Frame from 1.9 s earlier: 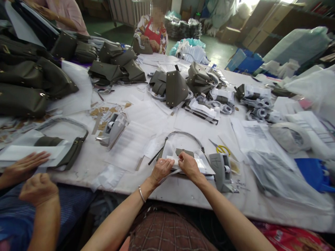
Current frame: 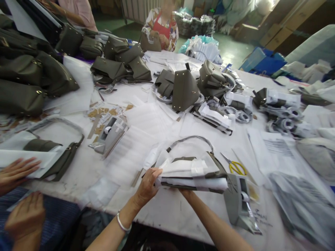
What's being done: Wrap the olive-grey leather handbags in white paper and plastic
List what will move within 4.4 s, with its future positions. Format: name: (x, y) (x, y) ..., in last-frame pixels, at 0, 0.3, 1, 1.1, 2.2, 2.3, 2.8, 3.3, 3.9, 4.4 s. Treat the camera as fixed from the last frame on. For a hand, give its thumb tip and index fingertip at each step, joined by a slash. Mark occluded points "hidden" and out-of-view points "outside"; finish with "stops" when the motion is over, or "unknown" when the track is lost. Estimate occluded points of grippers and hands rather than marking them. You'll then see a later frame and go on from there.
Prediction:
olive-grey handbag in white wrapping: (191, 172) (191, 180) (204, 178) (205, 178) (203, 175) stops
translucent wrapping strip: (159, 181) (166, 199) (185, 198) (184, 195) (182, 197) (182, 200) (180, 197) (179, 196) (181, 186) (182, 196)
left hand: (157, 179)/(162, 171) (163, 184)/(169, 178) (181, 183)/(190, 179) (180, 182)/(190, 179) (177, 178)/(190, 175) (176, 178)/(190, 176) (180, 179)/(188, 176) (180, 181)/(187, 176) (180, 178)/(187, 178) (181, 177)/(187, 178)

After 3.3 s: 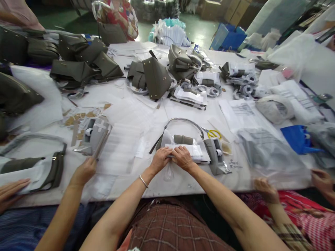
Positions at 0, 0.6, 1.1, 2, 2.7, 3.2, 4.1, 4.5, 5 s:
translucent wrapping strip: (169, 168) (169, 161) (170, 167) (171, 152) (172, 153) (172, 149) (169, 148) stops
left hand: (167, 157)/(173, 151) (167, 155)/(173, 153) (168, 154)/(173, 153) (170, 152)/(170, 153) (169, 152)/(171, 153) (169, 150)/(169, 148) (172, 161)/(174, 155) stops
right hand: (171, 155)/(172, 154) (168, 173)/(165, 169) (172, 174)/(168, 174) (173, 149)/(173, 151) (174, 151)/(175, 154) (172, 148)/(173, 151) (172, 149)/(172, 149) (178, 143)/(179, 146) (226, 160)/(224, 162)

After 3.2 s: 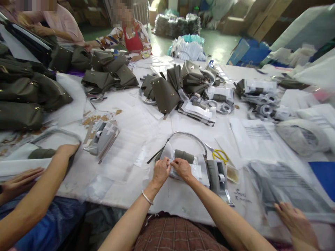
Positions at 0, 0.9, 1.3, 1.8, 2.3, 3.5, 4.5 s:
left hand: (168, 165)/(169, 163) (169, 178)/(172, 171) (168, 178)/(172, 170) stops
right hand: (172, 164)/(172, 167) (172, 164)/(172, 164) (178, 160)/(178, 163) (229, 190)/(227, 192) (227, 194)/(226, 195) (228, 210)/(229, 211) (167, 166)/(170, 167)

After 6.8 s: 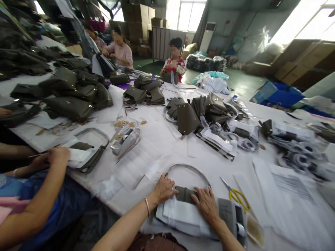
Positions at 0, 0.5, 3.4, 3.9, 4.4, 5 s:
olive-grey handbag in white wrapping: (184, 209) (182, 205) (183, 199) stops
large white wrapping sheet: hidden hidden (171, 128) (172, 127) (172, 126) (176, 121)
left hand: (176, 191)/(171, 185) (168, 180)/(168, 173) (149, 130)/(148, 123) unknown
right hand: (191, 194)/(192, 186) (189, 194)/(190, 183) (214, 143)/(208, 148) (196, 157)/(193, 155) (172, 199)/(173, 187) (172, 198)/(173, 187)

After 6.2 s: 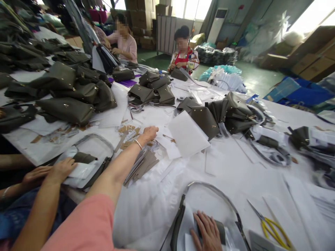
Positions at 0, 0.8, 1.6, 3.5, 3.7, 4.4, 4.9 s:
brown and white hang tag: hidden hidden hidden hidden (161, 128) (185, 193) (174, 235)
left hand: (156, 134)/(158, 132) (173, 140)/(173, 137) (177, 142)/(175, 142) unknown
right hand: (193, 230)/(194, 216) (195, 229)/(194, 215) (195, 229)/(195, 216) (194, 228)/(194, 215) (194, 229)/(194, 215) (194, 204)/(197, 180) (211, 226)/(207, 219)

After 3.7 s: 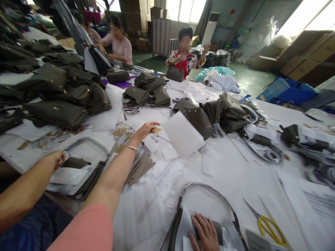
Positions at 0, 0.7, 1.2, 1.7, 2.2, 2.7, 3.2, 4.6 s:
olive-grey handbag in white wrapping: (205, 232) (205, 232) (205, 232) (205, 232) (205, 232) (205, 232) (205, 232) (202, 250)
brown and white hang tag: (157, 130) (180, 196) (169, 242) (212, 242) outside outside (211, 250) (198, 229)
left hand: (156, 128)/(158, 126) (182, 196)/(180, 191) (187, 239)/(187, 228) outside/(216, 230) outside/(213, 234) outside (207, 237)/(204, 236) (179, 198)/(182, 201)
right hand: (191, 232)/(191, 218) (190, 207)/(193, 182) (206, 230)/(203, 223) (219, 242)/(210, 231) (224, 250)/(213, 240) (214, 245)/(208, 246) (212, 240)/(206, 244) (190, 211)/(188, 205)

